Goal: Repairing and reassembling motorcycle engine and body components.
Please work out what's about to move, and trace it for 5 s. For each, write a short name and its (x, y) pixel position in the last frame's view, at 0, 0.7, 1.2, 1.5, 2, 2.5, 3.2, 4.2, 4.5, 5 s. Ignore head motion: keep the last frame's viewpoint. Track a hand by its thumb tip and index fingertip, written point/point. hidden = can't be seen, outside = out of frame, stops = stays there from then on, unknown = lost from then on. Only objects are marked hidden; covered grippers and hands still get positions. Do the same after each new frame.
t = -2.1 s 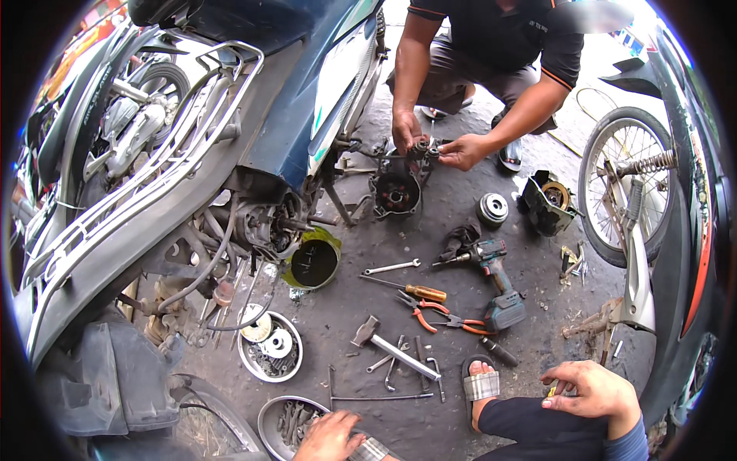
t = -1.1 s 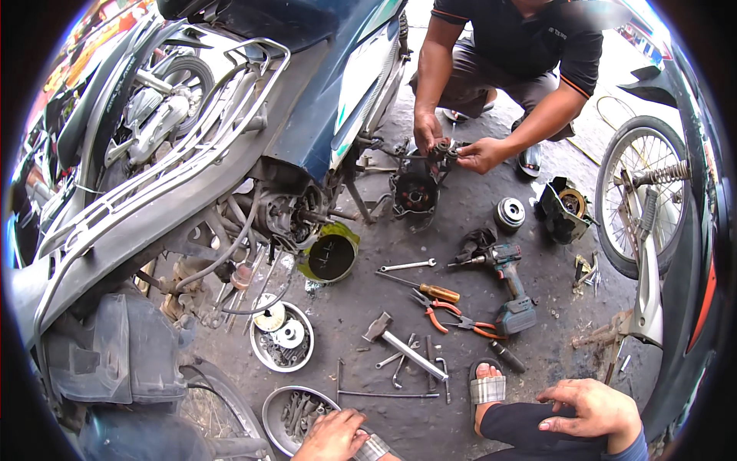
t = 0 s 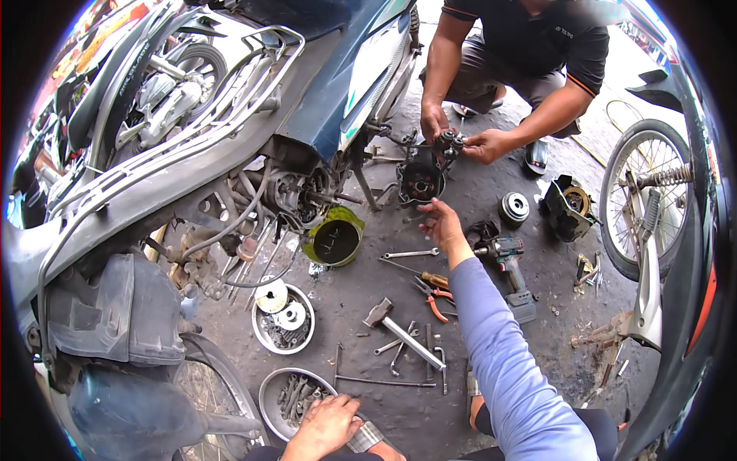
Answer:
left hand: (361, 423)/(356, 405) (355, 398)/(350, 378) (306, 336)/(301, 321) (282, 309)/(272, 296) (269, 248)/(282, 243) (259, 243)/(277, 242) (263, 247)/(273, 238) (261, 238)/(270, 236) stops
right hand: (435, 200)/(426, 207) (457, 337)/(464, 330) (459, 337)/(466, 327) (458, 335)/(465, 324) (471, 356)/(479, 350) (465, 334)/(471, 325) (471, 334)/(479, 325) (474, 332)/(482, 322) (476, 331)/(484, 322) (481, 328)/(488, 319)

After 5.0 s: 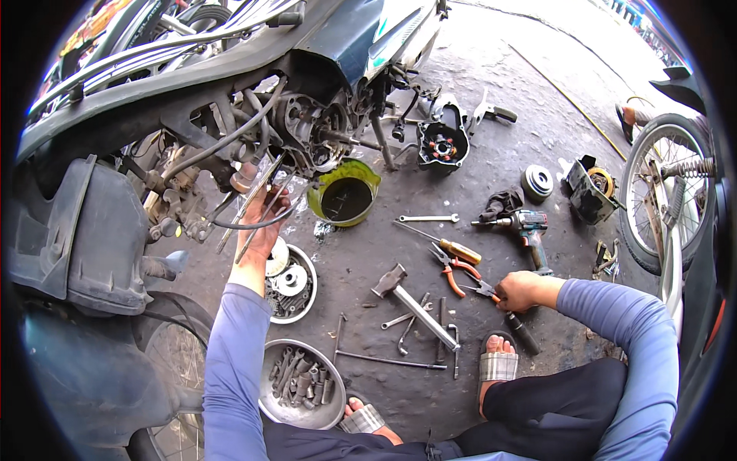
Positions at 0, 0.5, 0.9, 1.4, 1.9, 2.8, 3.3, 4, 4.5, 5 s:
left hand: (260, 185)/(272, 189) (260, 185)/(271, 192) (261, 185)/(272, 192) (262, 187)/(271, 192) (258, 188)/(267, 192) (262, 186)/(269, 190) (279, 218)/(286, 222) (311, 224)/(291, 192) (259, 177)/(244, 168) (289, 238)/(272, 210)
right hand: (500, 307)/(506, 298) (496, 306)/(502, 297) (498, 308)/(504, 301) (480, 285)/(486, 275) (342, 143)/(344, 139) (349, 142)/(347, 138) (348, 161)/(362, 140) (433, 216)/(431, 199) (263, 139)/(265, 129) (443, 202)/(440, 183)

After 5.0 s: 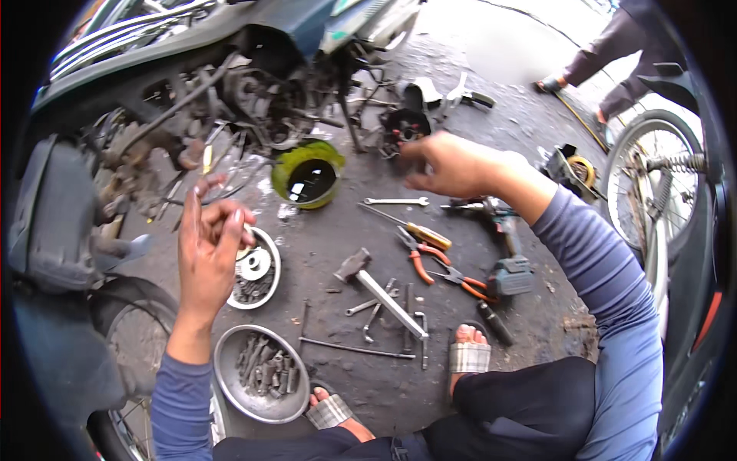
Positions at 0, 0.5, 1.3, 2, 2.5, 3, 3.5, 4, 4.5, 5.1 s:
teal cordless impact driver: (507, 240) (510, 248) (522, 402) (340, 425) (261, 376) (280, 396) outside outside outside (71, 313)
metal bowl of sockets: (261, 373) (261, 373) (261, 373) (261, 373) (264, 365) (287, 387) outside outside outside (67, 304)
left hand: (249, 212)/(234, 183) (352, 321)/(346, 312) (490, 411)/(474, 381) (254, 369)/(263, 375) (247, 355)/(240, 359) (288, 342)/(258, 329) outside outside (118, 438)/(124, 437) (68, 283)/(70, 294)
right hand: (416, 183)/(415, 163) (505, 248)/(512, 244) (522, 418)/(532, 398) (331, 432)/(349, 418) (301, 373)/(317, 363) (328, 406)/(330, 414) outside outside outside (87, 301)/(104, 313)

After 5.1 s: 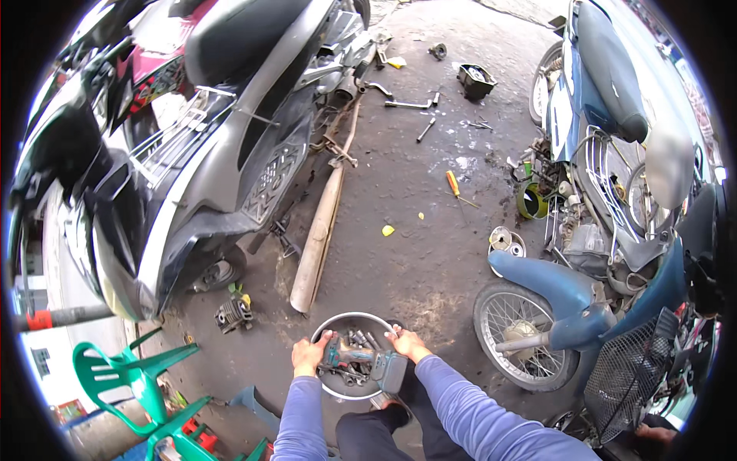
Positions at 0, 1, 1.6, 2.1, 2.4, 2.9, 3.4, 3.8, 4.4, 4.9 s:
teal cordless impact driver: (362, 360) (445, 150) (457, 139) stops
metal bowl of sockets: (354, 355) (447, 146) (459, 140) stops
left hand: (329, 334)/(310, 347) (459, 128)/(441, 118) (472, 127)/(466, 117) (567, 171)/(567, 176) (567, 171)/(566, 173) (564, 171)/(564, 173) (558, 170)/(565, 173) (562, 171)/(566, 175) (558, 173)/(562, 176) (557, 168)/(561, 172)
right hand: (384, 333)/(394, 335) (465, 172)/(455, 184) (461, 162)/(458, 171) (555, 188)/(568, 189) (556, 192)/(575, 187) (562, 179)/(573, 184) (567, 174)/(560, 181) (566, 177)/(562, 183) (566, 178)/(561, 187) (564, 178)/(559, 192)

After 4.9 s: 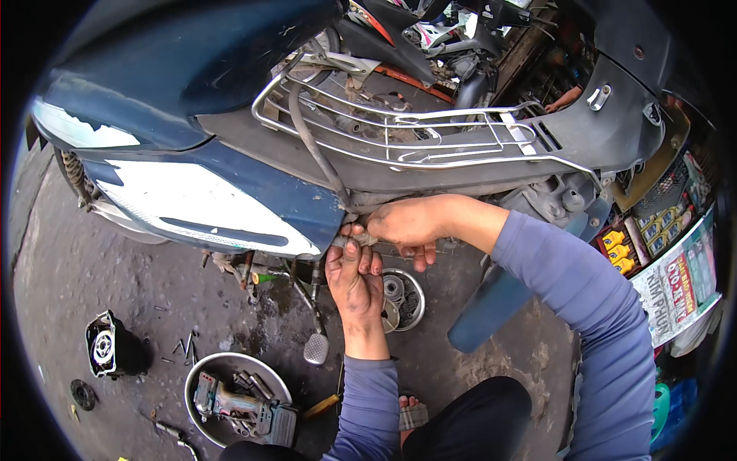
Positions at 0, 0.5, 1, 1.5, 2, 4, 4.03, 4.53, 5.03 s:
blue and white side panel: (207, 202) (207, 202) (212, 209) (213, 202) (195, 196) (172, 209) (171, 203) (176, 203) (211, 197)
translucent wiring connector plug: (360, 240) (356, 237) (343, 258) (346, 248) stops
cream wiring connector socket: (373, 237) (375, 237) (385, 236) (389, 248) (385, 231) stops
left hand: (348, 242)/(348, 228) (351, 245)/(349, 232) (332, 259)/(322, 244) (287, 255)/(290, 251) (266, 249)/(278, 232) (139, 151)/(119, 148) (140, 151)/(119, 146) (138, 155)/(124, 154) (126, 154)/(119, 150)
right hand: (373, 227)/(382, 240) (372, 227)/(389, 244) (388, 239)/(399, 244) (388, 258)/(386, 240) (249, 236)/(234, 188) (172, 170)/(214, 127) (173, 170)/(215, 127) (220, 185)/(253, 171) (316, 233)/(328, 248)

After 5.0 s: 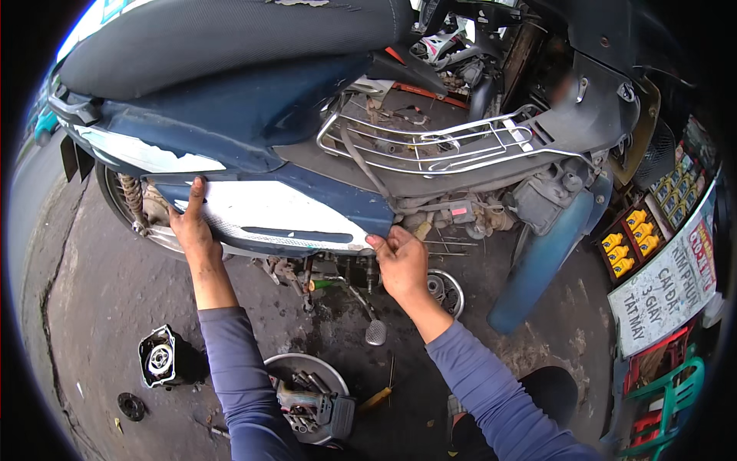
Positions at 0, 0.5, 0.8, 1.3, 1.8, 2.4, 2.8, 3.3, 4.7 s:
teal cordless impact driver: (305, 406) (305, 406) (305, 406) (305, 406) (305, 406) (305, 406) (305, 406) (301, 402) outside
metal bowl of sockets: (303, 395) (303, 395) (303, 395) (303, 395) (303, 395) (303, 395) (303, 395) (298, 398) outside
blue and white side panel: (280, 212) (350, 222) stops
translucent wiring connector plug: (393, 248) (393, 248) (385, 246) (371, 241) (369, 246) (366, 252) (354, 261) (373, 246) hidden
cream wiring connector socket: (423, 229) (442, 240) (429, 231) (430, 235) (430, 235) (430, 235) (430, 235) (430, 235) hidden
left hand: (198, 180)/(183, 178) (356, 222)/(352, 216) (391, 274)/(386, 247) (392, 259)/(384, 229) (404, 254)/(383, 211) (386, 259)/(379, 241) (354, 266)/(363, 257) (267, 406)/(251, 391) outside
right hand: (368, 236)/(379, 248) (431, 243)/(435, 233) (427, 257)/(424, 237) (446, 310)/(442, 299) (450, 279)/(450, 265) (414, 267)/(410, 251) (402, 274)/(400, 259) (433, 364)/(429, 357) outside/(244, 449)

